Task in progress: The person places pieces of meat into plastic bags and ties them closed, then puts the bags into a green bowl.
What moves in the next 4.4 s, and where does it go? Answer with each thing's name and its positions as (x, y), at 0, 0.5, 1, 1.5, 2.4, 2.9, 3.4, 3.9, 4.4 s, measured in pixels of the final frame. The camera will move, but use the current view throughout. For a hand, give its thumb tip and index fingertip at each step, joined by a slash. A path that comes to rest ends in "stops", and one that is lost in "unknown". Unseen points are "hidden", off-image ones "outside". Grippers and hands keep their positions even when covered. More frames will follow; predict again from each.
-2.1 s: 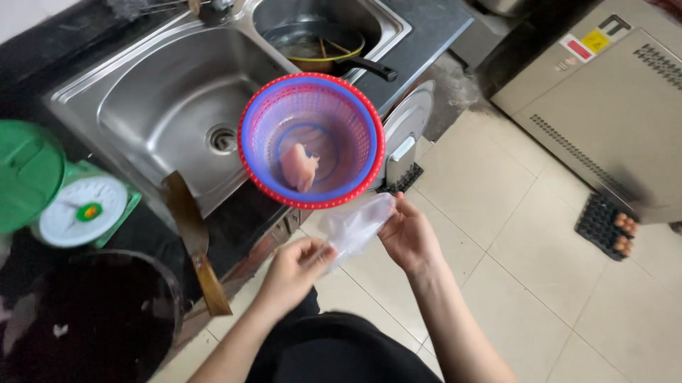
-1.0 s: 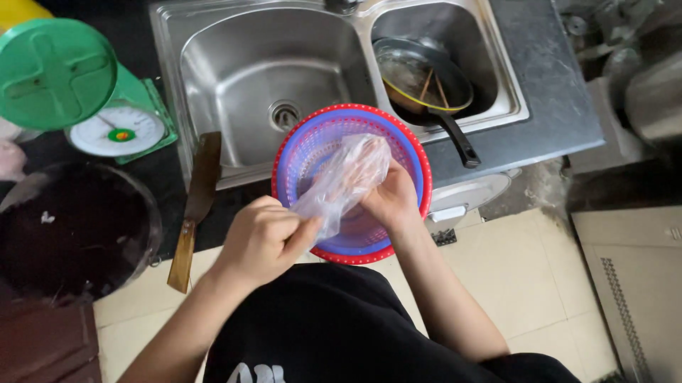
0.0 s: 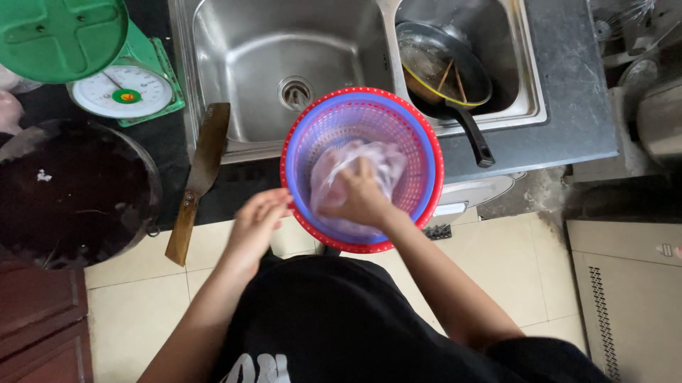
clear plastic bag: (360, 176) (347, 169) (395, 189) (324, 215) outside outside outside outside outside
piece of raw chicken: (331, 191) (324, 182) (402, 154) (326, 207) outside hidden hidden hidden outside
left hand: (283, 206)/(288, 194) (264, 199)/(269, 193) (323, 168)/(346, 172) (256, 197)/(262, 197) outside outside outside outside outside
right hand: (329, 197)/(344, 149) (324, 200)/(326, 175) (403, 155)/(378, 148) (356, 202)/(331, 197) (88, 374)/(90, 379) outside outside outside outside

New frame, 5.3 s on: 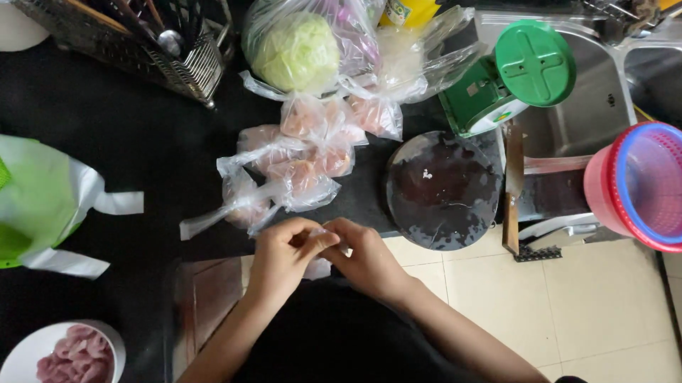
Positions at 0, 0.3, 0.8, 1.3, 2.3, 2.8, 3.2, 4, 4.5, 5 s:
clear plastic bag: (318, 264) (329, 259) (329, 238) (325, 228) (312, 241) (286, 245) (297, 247) (286, 261) (264, 251) (155, 160)
left hand: (335, 238)/(324, 236) (338, 247)/(326, 239) (317, 263)/(317, 234) (327, 254)/(321, 230) (327, 263)/(313, 254) (288, 232)/(292, 229) (297, 258)/(298, 254) (274, 293)/(269, 292) (238, 284)/(240, 282) (137, 180)/(137, 174)
right hand: (320, 255)/(320, 236) (339, 251)/(336, 249) (350, 229)/(349, 232) (340, 225)/(328, 193) (308, 223)/(306, 205) (309, 242)/(311, 238) (309, 247)/(297, 220) (300, 267)/(294, 262) (287, 262)/(285, 253) (275, 214)/(271, 199)

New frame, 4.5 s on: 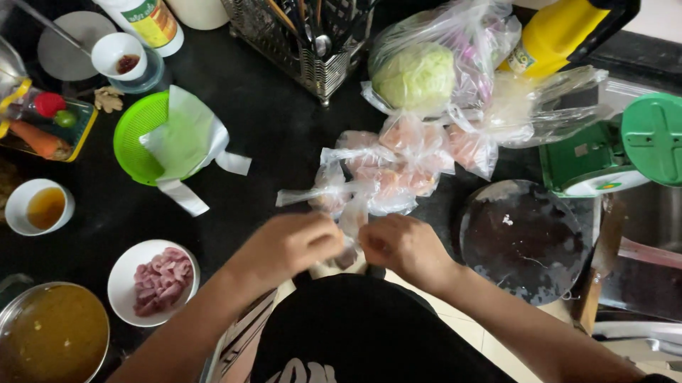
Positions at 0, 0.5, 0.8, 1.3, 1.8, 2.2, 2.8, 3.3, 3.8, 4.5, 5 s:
clear plastic bag: (351, 232) (282, 133) (272, 128) stops
small plastic bag of meat: (330, 191) (330, 191) (330, 198) (339, 209) (363, 217) (349, 221) (356, 229) (350, 245) (339, 253) (299, 97) (301, 104)
left hand: (330, 247)/(335, 245) (271, 142)/(274, 137) (289, 200)/(314, 178) (335, 202)/(341, 196) (372, 230)/(372, 222) (354, 199)/(350, 206) (345, 223)/(356, 220) (347, 233)/(347, 231) (329, 242)/(335, 237) (322, 141)/(322, 136) (360, 207)/(352, 208)
right hand: (369, 247)/(370, 238) (363, 206)/(365, 191) (351, 195)/(350, 182) (379, 182)/(388, 165) (367, 203)/(376, 184) (370, 207)/(369, 199) (367, 230)/(356, 198) (363, 235)/(354, 227) (357, 253)/(359, 242) (400, 245)/(404, 243) (401, 201)/(407, 195)

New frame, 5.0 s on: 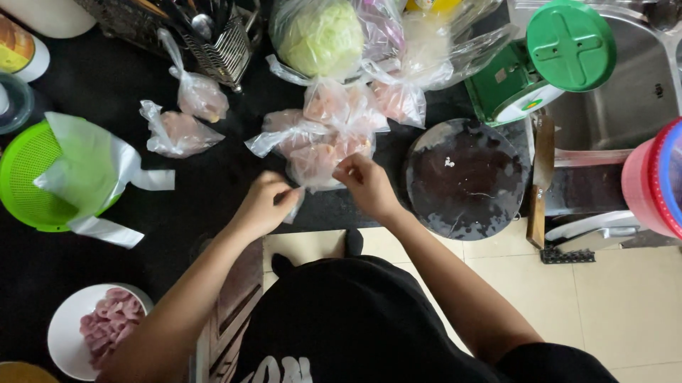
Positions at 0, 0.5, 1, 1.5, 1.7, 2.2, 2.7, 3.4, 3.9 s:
small plastic bag of meat: (315, 166) (343, 207) (345, 224) (334, 203) (346, 213) (314, 216) (315, 216) (283, 215) (287, 232)
left hand: (298, 193)/(292, 196) (313, 228)/(314, 204) (304, 235)/(317, 232) (318, 172)/(321, 172) (336, 198)/(335, 197) (305, 191)/(314, 196) (304, 214)/(303, 212) (271, 233)/(275, 227) (278, 235)/(279, 226)
right hand: (339, 175)/(344, 166) (360, 151)/(357, 157) (359, 159)/(361, 160) (325, 182)/(330, 176) (322, 179)/(326, 172) (327, 199)/(332, 195) (316, 207)/(303, 181) (298, 223)/(294, 218) (306, 228)/(303, 230)

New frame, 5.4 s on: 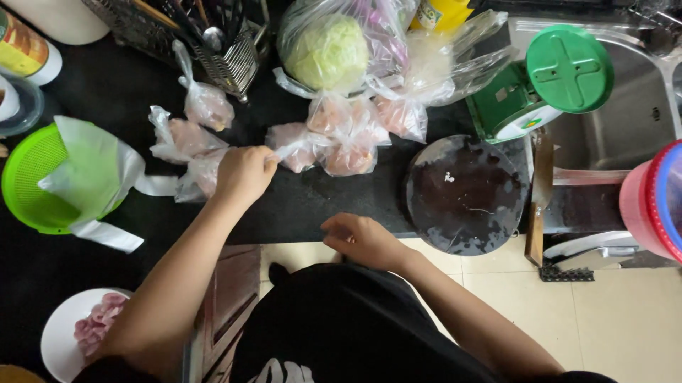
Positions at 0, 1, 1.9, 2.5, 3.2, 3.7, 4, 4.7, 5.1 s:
small plastic bag of meat: (295, 146) (281, 238) (332, 238) (300, 217) (308, 221) (287, 252) (283, 235) (268, 173) (256, 155)
left hand: (276, 159)/(270, 158) (256, 224)/(263, 235) (322, 225)/(323, 211) (290, 212)/(292, 205) (298, 235)/(303, 233) (288, 230)/(284, 210) (271, 241)/(279, 232) (248, 158)/(246, 153) (308, 99)/(296, 84)
right hand: (328, 241)/(325, 228) (283, 188)/(275, 192) (300, 209)/(297, 199) (319, 220)/(322, 222) (321, 210)/(313, 178) (303, 224)/(293, 220) (296, 253)/(297, 243) (338, 225)/(344, 207) (365, 238)/(366, 228)

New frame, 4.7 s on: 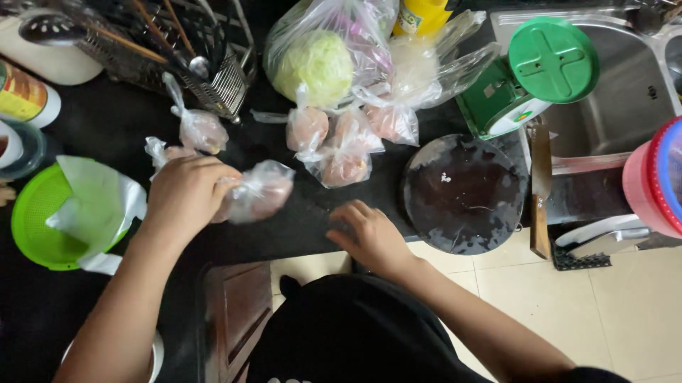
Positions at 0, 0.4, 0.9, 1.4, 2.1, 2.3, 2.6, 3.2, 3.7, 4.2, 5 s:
small plastic bag of meat: (261, 191) (249, 174) stops
small plastic bag of meat: (307, 128) (307, 125) (301, 133) (302, 220) (324, 259) (316, 256) (305, 255) (299, 228) (285, 277) (298, 245) (171, 137)
left hand: (238, 180)/(236, 175) (295, 115)/(283, 101) (262, 113)/(271, 112) (293, 228)/(298, 224) (314, 235)/(324, 236) (315, 239)/(320, 244) (295, 227)/(301, 238) (299, 247)/(299, 248) (294, 254)/(290, 245) (279, 258)/(286, 253) (240, 175)/(228, 146)
right hand: (331, 237)/(336, 219) (361, 247)/(361, 238) (360, 207)/(359, 203) (333, 176)/(325, 185) (315, 213)/(305, 201) (303, 229)/(298, 220) (308, 232)/(311, 231) (319, 235)/(320, 211) (312, 241)/(293, 226) (312, 251)/(313, 243) (359, 161)/(363, 158)

